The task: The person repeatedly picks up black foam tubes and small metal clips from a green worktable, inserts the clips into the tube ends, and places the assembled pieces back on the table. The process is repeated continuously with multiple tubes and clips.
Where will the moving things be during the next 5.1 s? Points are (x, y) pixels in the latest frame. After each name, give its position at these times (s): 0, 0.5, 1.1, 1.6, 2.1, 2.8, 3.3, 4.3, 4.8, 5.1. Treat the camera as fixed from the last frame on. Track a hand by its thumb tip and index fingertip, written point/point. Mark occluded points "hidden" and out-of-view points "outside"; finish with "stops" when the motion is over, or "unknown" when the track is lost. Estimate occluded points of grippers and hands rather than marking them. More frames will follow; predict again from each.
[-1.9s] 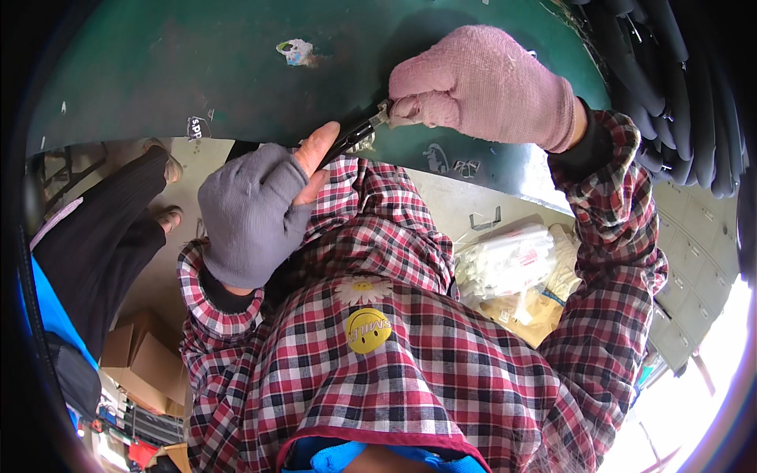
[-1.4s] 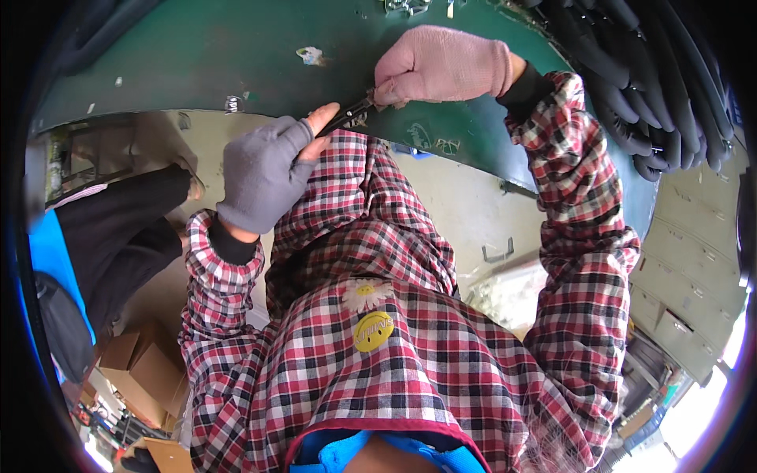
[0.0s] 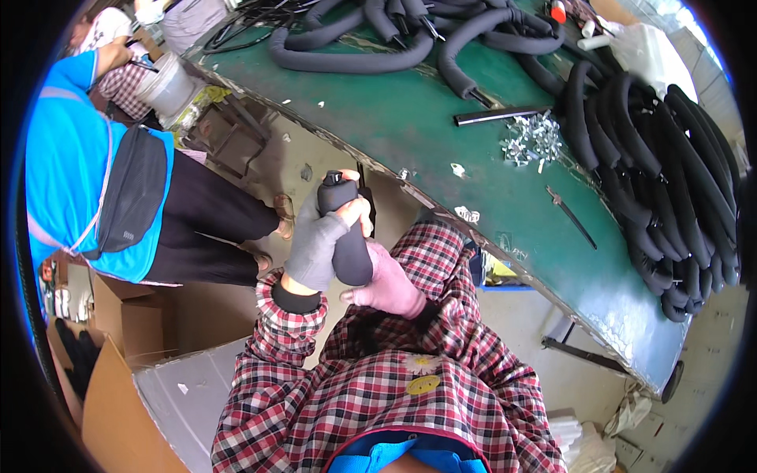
black foam-covered curved tube: (348, 236) (386, 251) (408, 224) (399, 230) (392, 231) (410, 242) (431, 265) (429, 238) (408, 233) (387, 239)
thin metal insertion tool: (571, 216) (571, 216) (571, 216) (571, 216) (571, 216) (571, 216) (571, 216) (566, 209) (572, 233) (571, 226)
small metal spring clip: hidden hidden (546, 170) (457, 232) (426, 241) (461, 235) (473, 226) (458, 214) (487, 233) (480, 223)
left hand: (362, 208)/(361, 179) (404, 263)/(397, 234) (418, 234)/(419, 206) (410, 241)/(416, 214) (412, 245)/(410, 216) (431, 252)/(423, 218) (436, 267)/(440, 235) (435, 247)/(448, 207) (455, 262)/(464, 226) (459, 255)/(466, 217)
right hand: (340, 295)/(339, 253) (377, 263)/(370, 246) (547, 172)/(553, 163) (465, 236)/(464, 226) (427, 246)/(424, 230) (474, 232)/(451, 221) (491, 213)/(455, 215) (568, 213)/(576, 202) (581, 246)/(584, 238) (579, 236)/(583, 233)

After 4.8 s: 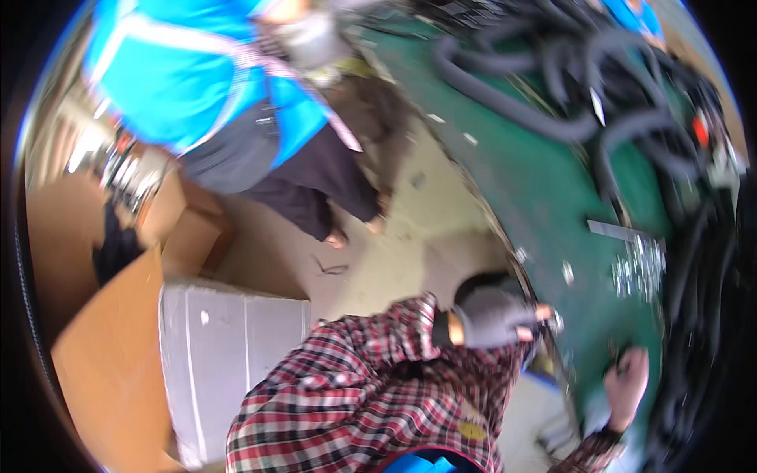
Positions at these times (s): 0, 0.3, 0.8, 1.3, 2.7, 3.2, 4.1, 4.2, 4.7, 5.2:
black foam-covered curved tube: (497, 290) (476, 285) (527, 306) (490, 290) (510, 318) (509, 320) (402, 302) (387, 326) (733, 253) (719, 254)
thin metal insertion tool: (616, 354) (619, 348) (626, 339) (606, 331) (555, 319) (545, 320) (622, 324) stops
small metal spring clip: (557, 322) (556, 311) (559, 311) (551, 317) (539, 315) hidden hidden hidden hidden hidden
left hand: (521, 333)/(543, 307) (526, 328)/(548, 300) (532, 324)/(552, 298) (526, 328)/(547, 302) (507, 326)/(538, 301) (508, 325)/(540, 304) (289, 214)/(336, 134) (243, 125)/(317, 48) (563, 194)/(575, 168) (594, 154)/(605, 121)
right hand: (617, 368)/(623, 363) (621, 360)/(625, 358) (625, 343)/(624, 339) (608, 334)/(600, 340) (560, 323)/(563, 324) (550, 320)/(557, 321) (506, 342)/(552, 309) (431, 354)/(474, 308) (717, 277)/(729, 284) (715, 275)/(729, 277)

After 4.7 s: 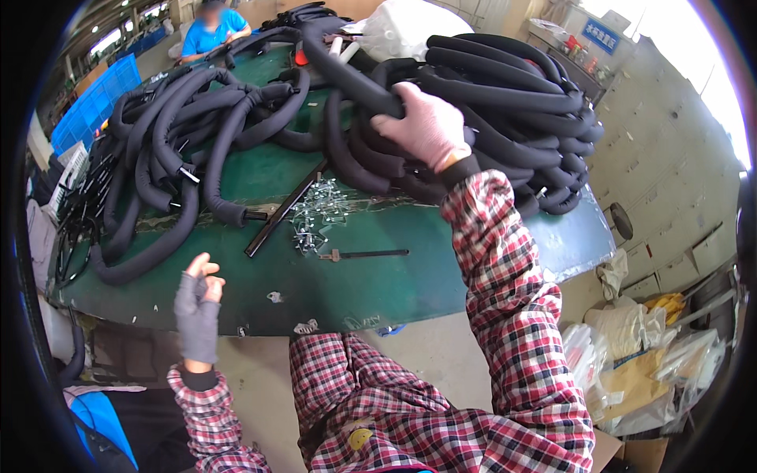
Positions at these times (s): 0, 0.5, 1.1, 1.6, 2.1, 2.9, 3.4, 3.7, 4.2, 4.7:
black foam-covered curved tube: (369, 92) (382, 101) (435, 109) (435, 109) (435, 109) hidden hidden hidden hidden hidden
black foam-covered curved tube: (225, 140) (225, 140) (165, 153) (223, 399) (271, 373) (271, 378) (269, 380) (272, 376) (279, 379) (289, 385)
small metal spring clip: hidden hidden hidden hidden hidden (333, 236) (308, 362) (299, 364) (308, 369) (310, 374)
left hand: (212, 280)/(204, 253) (224, 205)/(206, 175) (166, 227)/(146, 205) (224, 449)/(197, 445) (284, 377)/(271, 357) (291, 378)/(283, 376) (295, 374)/(284, 360) (295, 373)/(284, 363) (300, 378)/(291, 367) (309, 380)/(293, 370)
right hand: (378, 125)/(399, 105) (395, 115)/(409, 95) (336, 218)/(326, 197) (234, 412)/(204, 396) (310, 407)/(297, 392) (329, 228)/(330, 232) (302, 362)/(288, 355) (299, 360)/(292, 358) (304, 361)/(298, 361) (305, 359)/(292, 363)

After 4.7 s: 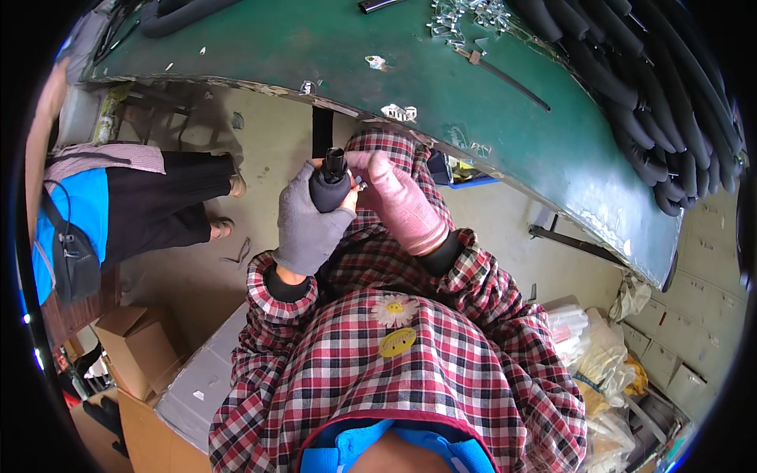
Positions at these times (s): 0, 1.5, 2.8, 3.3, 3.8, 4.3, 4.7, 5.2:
black foam-covered curved tube: (329, 189) (355, 196) (347, 141) (346, 156) (350, 151) (348, 159) (345, 170) (352, 171)
thin metal insertion tool: (504, 77) (504, 77) (504, 77) (486, 71) (465, 99) (425, 107) (424, 113) (428, 117)
small metal spring clip: (361, 186) (369, 152) (375, 81) (378, 116) (385, 109) (388, 118) (390, 130) hidden
left hand: (354, 193)/(342, 172) (376, 201)/(353, 179) (364, 152)/(347, 110) (348, 169)/(340, 122) (355, 161)/(358, 115) (354, 167)/(361, 121) (347, 181)/(363, 127) (343, 191)/(368, 132)
right hand: (367, 162)/(343, 162) (395, 133)/(345, 147) (292, 201)/(296, 160) (492, 87)/(498, 72) (487, 113)/(478, 99) (446, 111)/(441, 105) (445, 110)/(446, 110) (442, 116)/(451, 115)

